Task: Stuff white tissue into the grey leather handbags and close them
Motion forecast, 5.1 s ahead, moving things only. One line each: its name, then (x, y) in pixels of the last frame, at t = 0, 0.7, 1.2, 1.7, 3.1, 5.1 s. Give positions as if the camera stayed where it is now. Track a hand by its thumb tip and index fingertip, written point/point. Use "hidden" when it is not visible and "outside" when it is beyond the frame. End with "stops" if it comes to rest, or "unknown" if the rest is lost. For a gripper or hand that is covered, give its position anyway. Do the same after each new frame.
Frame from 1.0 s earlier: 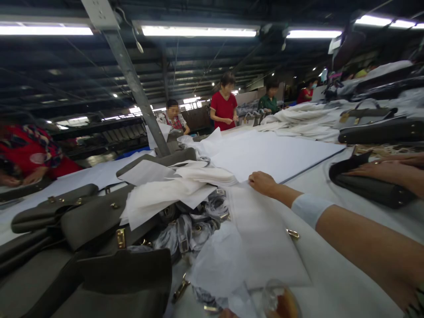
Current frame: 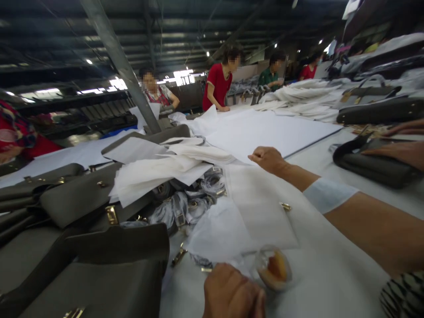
large white tissue sheet: (265, 133) (265, 133) (265, 133) (265, 133) (256, 132) (259, 131)
left hand: (252, 291)/(258, 302) (255, 295)/(261, 308) (255, 286)/(257, 301) (252, 280)/(252, 291) (249, 277)/(250, 286) unknown
right hand: (249, 158)/(256, 165) (281, 276)/(280, 256) (242, 159)/(248, 161) (242, 161)/(242, 157) (236, 162)/(240, 164) (248, 142)/(247, 144)

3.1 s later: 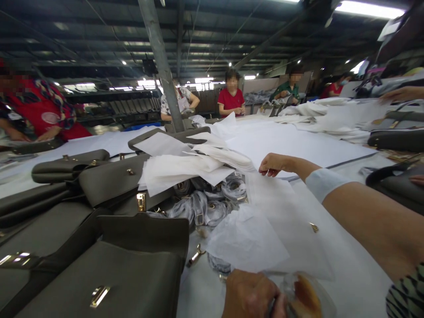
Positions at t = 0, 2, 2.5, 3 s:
large white tissue sheet: (282, 143) (286, 142) (291, 138) (310, 136)
right hand: (258, 170)/(261, 173) (274, 152)/(272, 153) (269, 147)/(266, 148) (279, 130)/(275, 133)

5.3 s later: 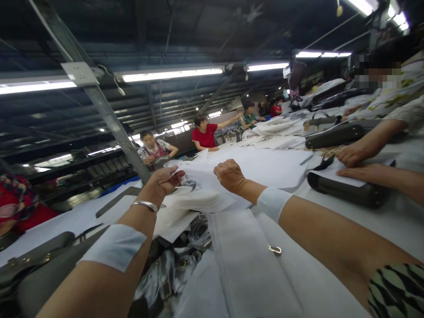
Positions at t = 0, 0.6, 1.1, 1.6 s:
large white tissue sheet: (248, 170) (193, 211) (190, 237) (198, 214)
left hand: (178, 166)/(177, 165) (90, 241)/(89, 244) (107, 284)/(93, 282) (150, 235)/(151, 239)
right hand: (216, 172)/(216, 175) (174, 230)/(174, 233) (181, 219)/(182, 219) (210, 183)/(211, 184)

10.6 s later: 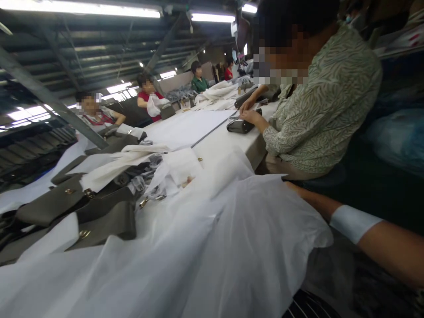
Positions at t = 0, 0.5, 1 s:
large white tissue sheet: hidden (196, 251) (184, 263)

